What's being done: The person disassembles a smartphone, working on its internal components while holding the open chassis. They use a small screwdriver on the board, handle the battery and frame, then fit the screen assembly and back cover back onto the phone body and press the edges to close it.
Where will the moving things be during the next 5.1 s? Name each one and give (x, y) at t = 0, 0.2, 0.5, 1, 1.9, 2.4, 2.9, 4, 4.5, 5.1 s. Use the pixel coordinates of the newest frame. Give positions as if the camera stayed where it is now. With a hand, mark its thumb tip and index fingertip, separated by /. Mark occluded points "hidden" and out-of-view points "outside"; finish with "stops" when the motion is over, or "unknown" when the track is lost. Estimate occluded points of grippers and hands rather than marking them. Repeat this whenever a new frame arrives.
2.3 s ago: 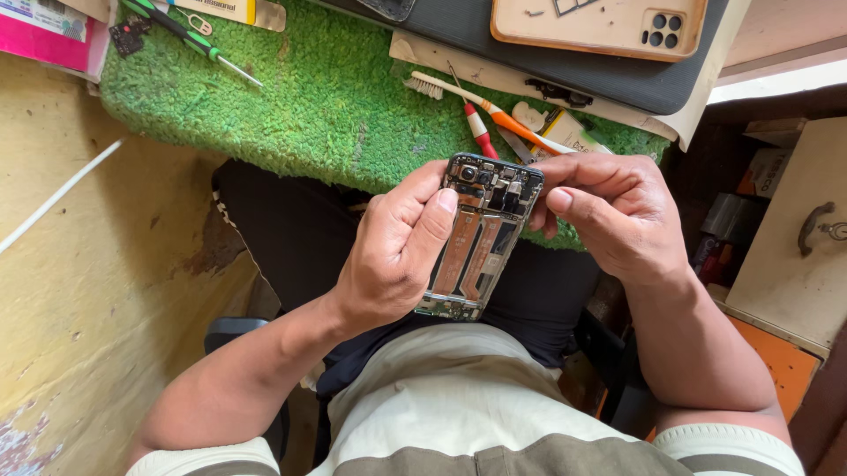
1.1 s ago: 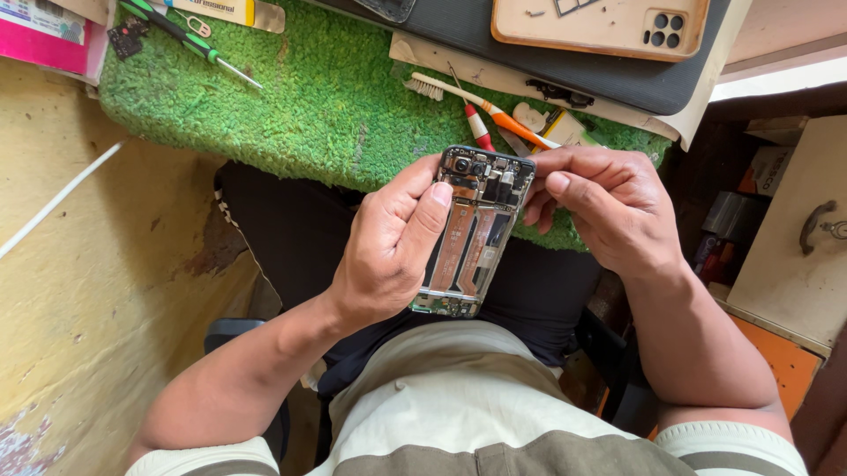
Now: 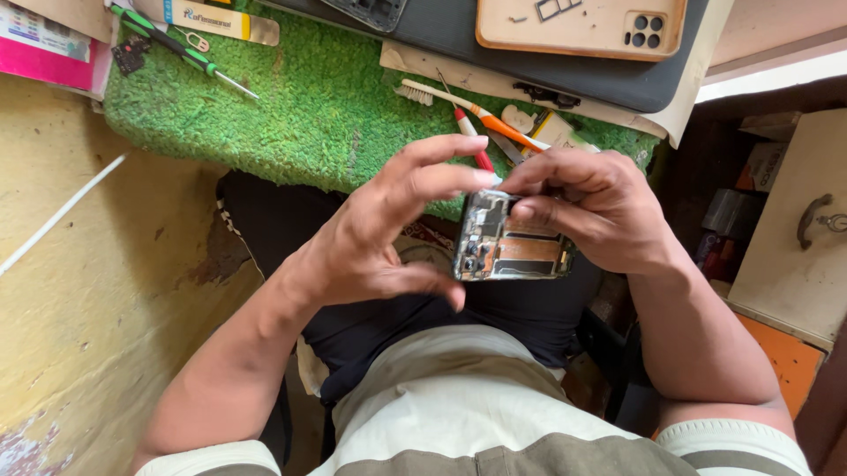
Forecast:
open smartphone chassis with exposed circuit boards: (515, 238) (518, 261) (509, 244) (506, 232) (462, 246) (460, 246) (452, 237) (469, 254) (463, 244) (478, 215)
left hand: (462, 299)/(477, 185) (464, 262)/(481, 243) (456, 258)/(465, 239) (460, 268)/(476, 249) (447, 280)/(475, 264) (450, 279)/(480, 265) (443, 273)/(469, 255) (447, 285)/(465, 261) (444, 275)/(462, 253) (434, 213)/(462, 188)
right hand: (518, 208)/(508, 193) (499, 227)/(495, 212) (529, 214)/(512, 179) (496, 259)/(490, 228) (511, 273)/(519, 251) (524, 278)/(515, 252) (523, 250)/(525, 228) (549, 277)/(530, 247) (525, 249)/(526, 231) (526, 248)/(526, 252)

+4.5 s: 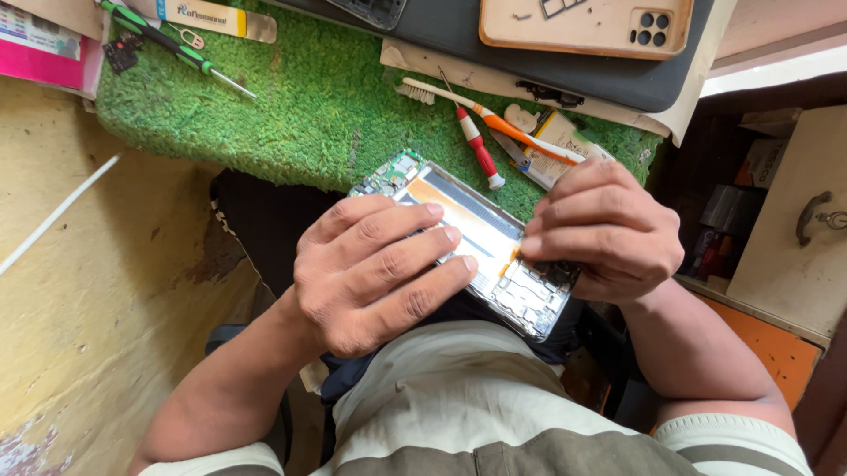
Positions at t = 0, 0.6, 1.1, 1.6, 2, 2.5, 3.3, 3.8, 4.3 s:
open smartphone chassis with exposed circuit boards: (466, 246) (481, 217) (472, 215) (474, 224) (476, 226) stops
left hand: (448, 278)/(466, 257) (437, 215)/(466, 191) (454, 258)/(472, 259) (456, 259)/(470, 267) (461, 268)/(473, 274) (462, 274)/(473, 280) (458, 286)/(475, 287) stops
right hand: (529, 251)/(530, 233) (530, 250)/(530, 254) (525, 236)/(554, 224) (536, 245)/(544, 248) (524, 279)/(531, 272) (523, 274)/(529, 267) (518, 278)/(528, 269) (524, 309)/(523, 274) (523, 281)/(545, 262)

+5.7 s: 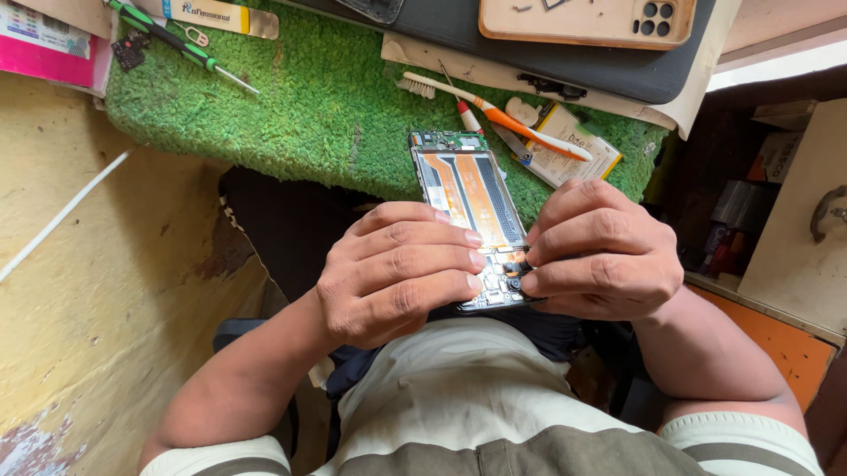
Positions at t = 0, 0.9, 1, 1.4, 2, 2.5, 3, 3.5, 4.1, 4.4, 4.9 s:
open smartphone chassis with exposed circuit boards: (472, 219) (476, 222) (477, 222) (479, 223) (479, 226) (480, 223) (444, 188) (428, 153) (439, 131) (434, 121) (417, 144)
left hand: (458, 273)/(471, 276) (458, 277)/(474, 279) (458, 278)/(473, 277) (458, 274)/(476, 277) (457, 276)/(475, 278) (454, 276)/(475, 278) (440, 302)/(460, 296) (432, 284)/(461, 280) (415, 217)/(400, 197) (450, 215)/(440, 153) (471, 215)/(474, 185)
right hand: (518, 300)/(526, 274) (522, 308)/(530, 277) (524, 312)/(529, 279) (520, 309)/(529, 276) (527, 310)/(531, 274) (526, 308)/(532, 279) (529, 261)/(553, 204) (533, 240)/(511, 224) (541, 211)/(521, 197) (524, 207)/(511, 189) (496, 219)/(496, 198)

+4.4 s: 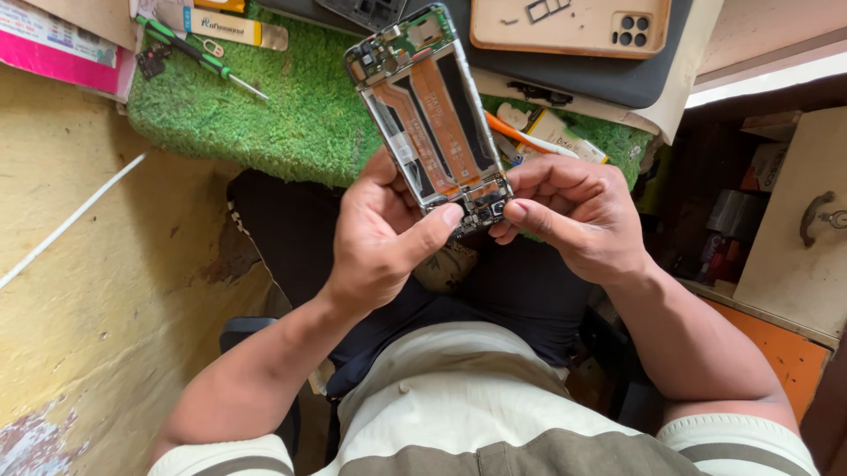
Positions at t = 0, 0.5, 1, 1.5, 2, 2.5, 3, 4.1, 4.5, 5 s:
open smartphone chassis with exposed circuit boards: (430, 126) (415, 148) (414, 147) (416, 142) (435, 122) (436, 123) (437, 125) (445, 116) (449, 134) (475, 260)
left hand: (445, 213)/(436, 155) (466, 214)/(469, 185) (468, 216)/(463, 188) (458, 203)/(464, 176) (437, 198)/(454, 159) (438, 197)/(456, 158) (445, 200)/(459, 164) (447, 210)/(463, 174) (438, 235)/(423, 238) (480, 290)/(462, 248)
right hand: (517, 207)/(504, 191) (491, 220)/(490, 200) (487, 211)/(485, 196) (500, 207)/(482, 181) (522, 188)/(506, 151) (524, 192)/(506, 152) (526, 195)/(510, 154) (534, 191)/(524, 152) (551, 175)/(529, 141) (510, 218)/(490, 216)

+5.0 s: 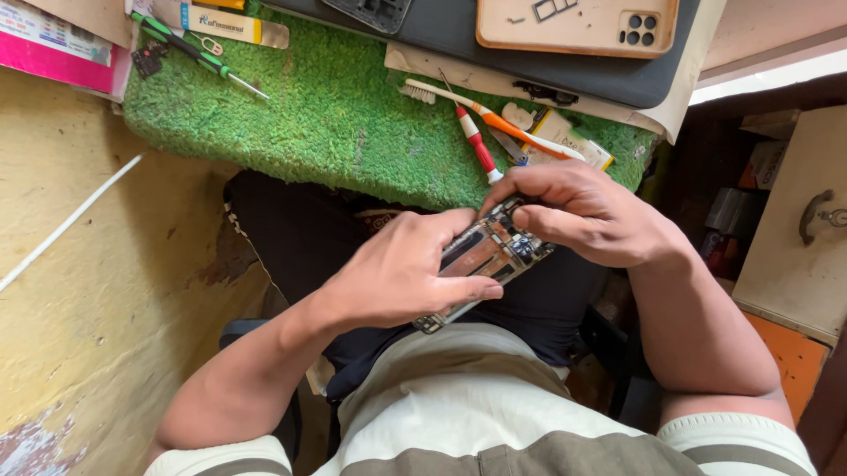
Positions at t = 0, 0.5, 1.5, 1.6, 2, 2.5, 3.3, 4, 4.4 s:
open smartphone chassis with exposed circuit boards: (479, 262) (456, 213) (461, 216) (461, 216) (462, 217) (466, 218) (462, 228) (464, 215) (461, 215)
left hand: (484, 292)/(465, 249) (480, 210)/(462, 170) (491, 217)/(468, 167) (489, 219)/(467, 174) (494, 214)/(468, 182) (496, 213)/(469, 186) (494, 220)/(474, 185) (482, 211)/(461, 174) (478, 211)/(455, 175)
right hand: (515, 219)/(493, 217) (515, 206)/(504, 167) (504, 208)/(501, 189) (504, 208)/(503, 190) (520, 202)/(514, 181) (517, 206)/(522, 200) (522, 196)/(518, 188) (503, 208)/(527, 187) (511, 200)/(525, 187)

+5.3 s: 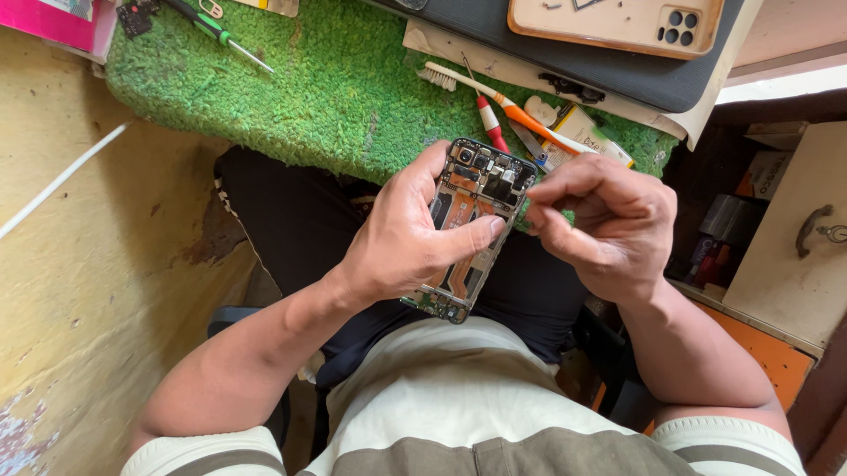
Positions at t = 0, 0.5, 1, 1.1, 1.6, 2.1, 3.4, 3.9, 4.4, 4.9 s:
open smartphone chassis with exposed circuit boards: (467, 230) (469, 229) (471, 227) (471, 227) (473, 220) (473, 218) (473, 218) (475, 216) (477, 211) (483, 205)
left hand: (498, 225)/(497, 176) (505, 234)/(494, 183) (509, 230)/(489, 190) (509, 225)/(489, 189) (509, 222)/(484, 177) (510, 220)/(482, 181) (510, 222)/(479, 179) (512, 225)/(483, 186) (514, 219)/(482, 183) (517, 221)/(480, 175)
right hand: (538, 212)/(539, 189) (529, 210)/(537, 195) (524, 209)/(536, 194) (525, 210)/(536, 195) (525, 210)/(537, 194) (521, 211)/(536, 195) (527, 206)/(539, 197) (528, 212)/(533, 205) (535, 209)/(560, 191) (540, 205)/(562, 197)

